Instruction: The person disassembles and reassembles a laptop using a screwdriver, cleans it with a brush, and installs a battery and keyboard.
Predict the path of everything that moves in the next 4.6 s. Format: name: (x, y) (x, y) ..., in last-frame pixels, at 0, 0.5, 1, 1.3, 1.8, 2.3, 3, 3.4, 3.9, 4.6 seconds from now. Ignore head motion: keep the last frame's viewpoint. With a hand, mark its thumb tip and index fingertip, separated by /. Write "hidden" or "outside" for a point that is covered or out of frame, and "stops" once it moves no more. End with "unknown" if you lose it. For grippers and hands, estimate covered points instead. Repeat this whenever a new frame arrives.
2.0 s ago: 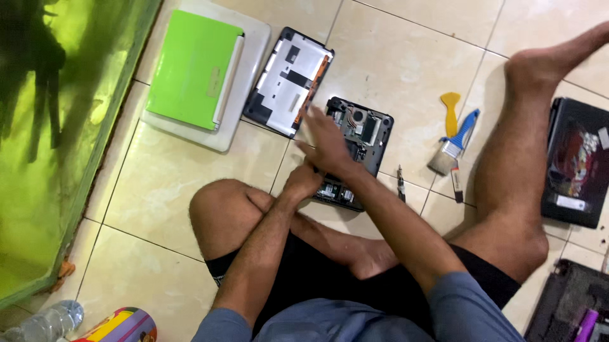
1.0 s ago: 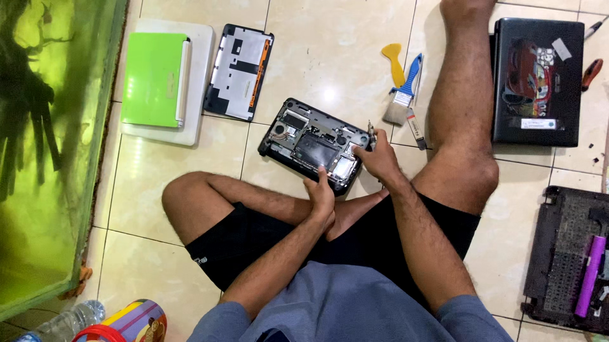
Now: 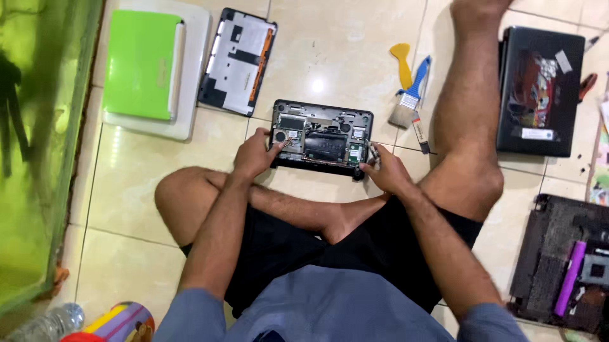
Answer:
blue-handled paintbrush: (410, 96) (410, 96) (410, 96) (411, 92) (404, 92) (322, 135) (278, 150) (290, 150) (287, 163) (309, 156)
left hand: (282, 145)/(269, 134) (267, 133)/(256, 122) (273, 134)/(268, 118) (265, 121)/(265, 110) (270, 120)/(269, 111) (279, 135)/(275, 117) (272, 130)/(271, 118) (270, 131)/(269, 120) (271, 131)/(269, 121) (283, 152)/(268, 118)
right hand: (359, 168)/(371, 145) (360, 157)/(372, 135) (375, 154)/(386, 125) (391, 119)/(408, 95) (388, 96)/(393, 96) (315, 138)/(310, 124) (269, 160)/(264, 147) (282, 163)/(275, 151) (287, 163)/(278, 149) (297, 155)/(291, 142)

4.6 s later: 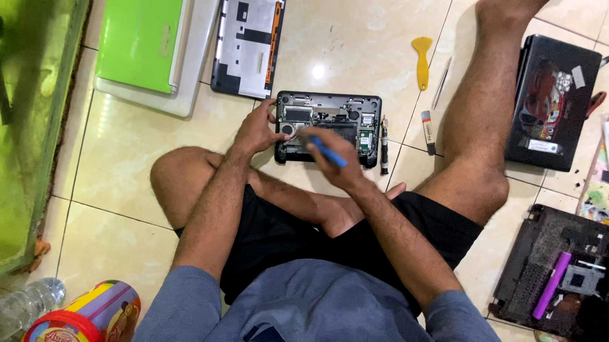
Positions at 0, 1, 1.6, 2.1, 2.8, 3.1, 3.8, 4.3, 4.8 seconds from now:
black and silver screwdriver: (384, 145) (384, 145) (409, 111) (400, 127) (396, 137) (392, 138) (383, 136) (374, 133) (371, 137)
blue-handled paintbrush: (321, 147) (423, 94) (410, 97) stops
right hand: (307, 144)/(302, 130) (419, 98)/(433, 86) (410, 122)/(408, 104) (397, 120)/(400, 119) (392, 130)/(398, 132) (387, 133)/(392, 136) (377, 134)/(382, 133) (372, 135)/(380, 134) (370, 137)/(377, 137)

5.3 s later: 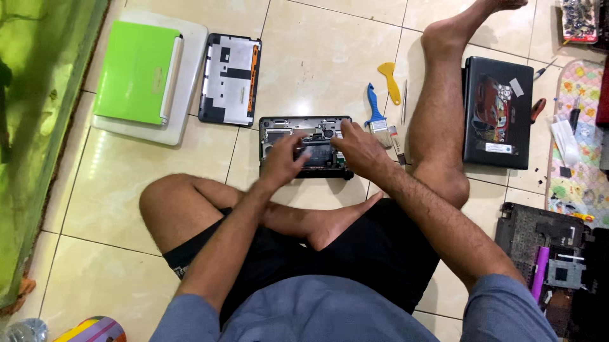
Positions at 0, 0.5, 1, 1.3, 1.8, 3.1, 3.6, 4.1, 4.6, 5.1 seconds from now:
black and silver screwdriver: (333, 141) (332, 144) (340, 144) (338, 144) (338, 145) (373, 136) (359, 129) (357, 128) (358, 127) (325, 137)
left hand: (310, 158)/(308, 136) (324, 161)/(328, 150) (324, 158)/(327, 148) (324, 157)/(328, 147) (329, 159)/(331, 150) (298, 128)/(299, 138) (231, 112)/(226, 111) (239, 118)/(236, 116) (231, 107)/(230, 107) (273, 122)/(277, 119)
right hand: (340, 147)/(333, 141) (339, 151)/(334, 147) (348, 149)/(345, 143) (342, 149)/(342, 144) (343, 149)/(340, 144) (373, 133)/(375, 131) (357, 125)/(360, 124) (357, 124)/(360, 124) (358, 123)/(360, 122) (323, 134)/(325, 130)

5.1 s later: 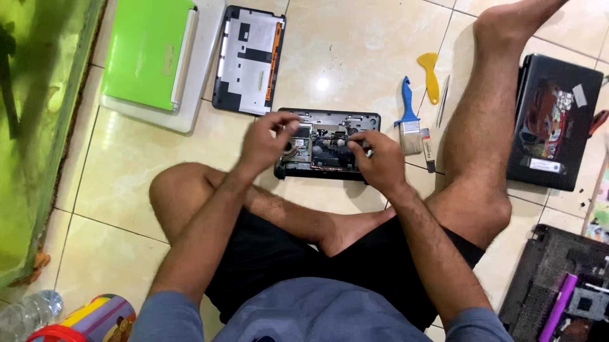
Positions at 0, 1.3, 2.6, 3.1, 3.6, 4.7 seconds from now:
black and silver screwdriver: (352, 143) (311, 136) (309, 139) (315, 138) (317, 137) (405, 152)
left hand: (295, 123)/(299, 118) (312, 146)/(315, 141) (314, 145)/(313, 143) (312, 146)/(315, 141) (311, 146)/(315, 141) (247, 87)/(250, 96)
right hand: (350, 140)/(352, 135) (322, 143)/(316, 139) (315, 144)/(314, 135) (320, 139)/(317, 130) (322, 137)/(316, 130) (409, 148)/(414, 146)

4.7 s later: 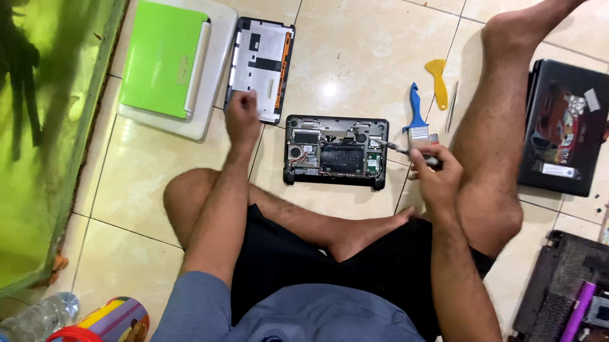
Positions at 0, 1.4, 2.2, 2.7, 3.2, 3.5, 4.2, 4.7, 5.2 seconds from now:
black and silver screwdriver: (411, 154) (348, 170) (330, 170) (329, 168) (317, 163) (309, 165) hidden hidden hidden
left hand: (254, 92)/(257, 100) (307, 163)/(310, 155) (314, 167)/(323, 167) (313, 167)/(323, 167) (310, 162)/(319, 161) (312, 164)/(315, 164) (313, 175)/(309, 165) stops
right hand: (414, 150)/(419, 147) (346, 169)/(349, 165) (332, 171)/(331, 169) (331, 170)/(331, 168) (320, 167)/(323, 167) (312, 175)/(306, 174) (319, 172)/(315, 169) (322, 175)/(317, 166) (323, 177)/(315, 165)

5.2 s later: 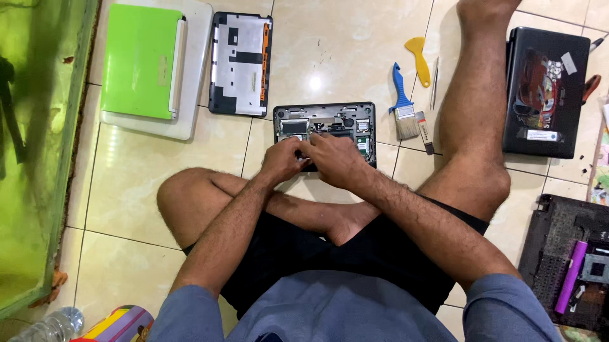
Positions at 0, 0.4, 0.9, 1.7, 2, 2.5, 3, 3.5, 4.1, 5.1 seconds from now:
black and silver screwdriver: hidden (310, 150) (313, 152) (332, 148) (377, 144) (355, 154) (351, 156) (366, 138) (397, 140) (388, 148)
left hand: (311, 160)/(303, 157) (308, 163)/(308, 157) (309, 162)/(311, 156) (310, 155)/(312, 152) (314, 155)/(315, 152) (317, 161)/(315, 161) (315, 160)/(314, 162) (313, 160)/(308, 157) (312, 158)/(304, 160) (249, 102)/(246, 100)
right hand: (318, 162)/(309, 152) (324, 156)/(313, 147) (318, 161)/(313, 151) (330, 148)/(331, 144) (368, 142)/(370, 136) (350, 150)/(351, 147) (344, 156)/(346, 147) (363, 134)/(364, 130) (394, 134)/(393, 131) (394, 159)/(396, 150)

